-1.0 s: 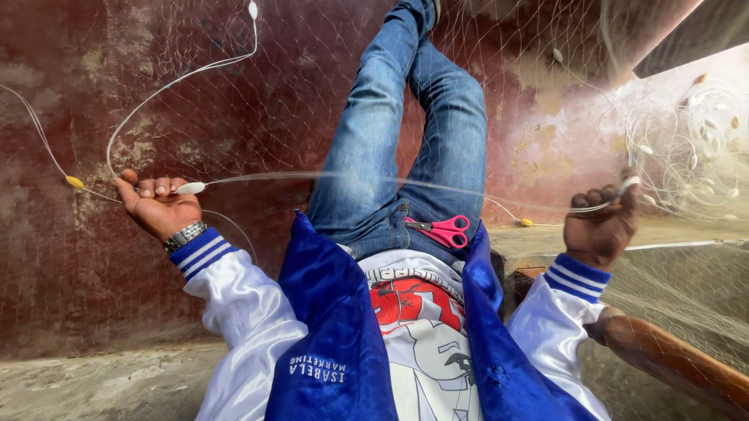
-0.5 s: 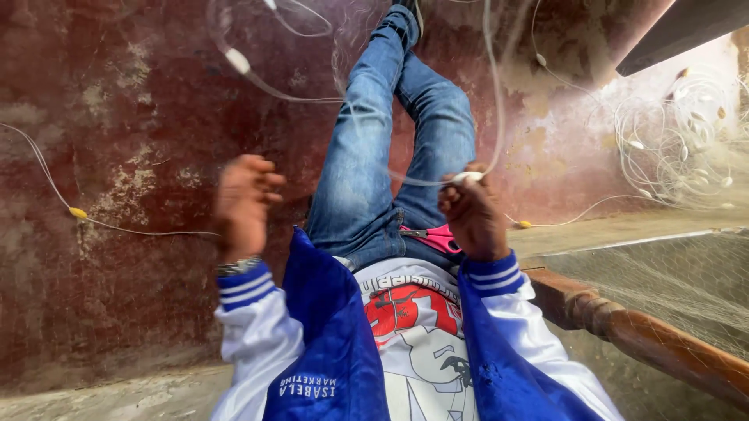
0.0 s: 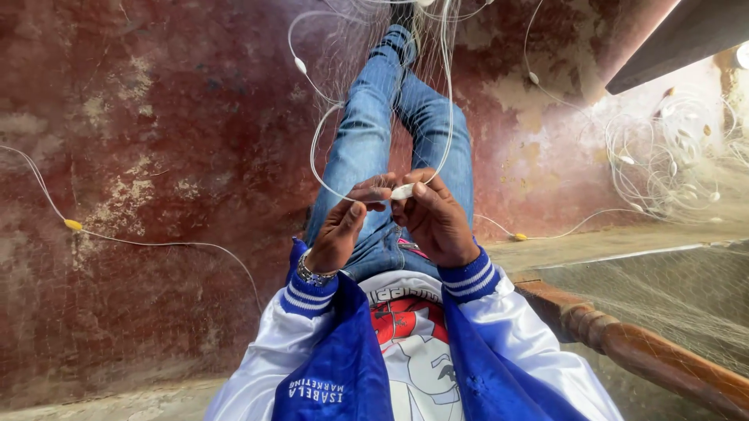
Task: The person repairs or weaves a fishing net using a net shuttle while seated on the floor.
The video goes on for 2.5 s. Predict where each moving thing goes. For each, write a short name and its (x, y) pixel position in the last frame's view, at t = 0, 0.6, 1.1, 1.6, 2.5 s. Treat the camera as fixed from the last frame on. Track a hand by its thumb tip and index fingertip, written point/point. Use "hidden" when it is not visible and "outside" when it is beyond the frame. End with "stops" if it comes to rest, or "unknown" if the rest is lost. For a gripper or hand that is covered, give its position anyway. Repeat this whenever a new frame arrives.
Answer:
fishing net with white line and floats: (403, 192) (376, 197) (393, 252) (373, 140) (400, 172)
left hand: (359, 204)/(389, 186) (333, 198)/(355, 198) (275, 286)/(300, 288) (104, 200)/(107, 189) (199, 148)/(205, 142)
right hand: (418, 188)/(409, 180) (437, 152)/(412, 147) (499, 13)/(447, 9) (627, 84)/(616, 85) (642, 199)/(649, 197)

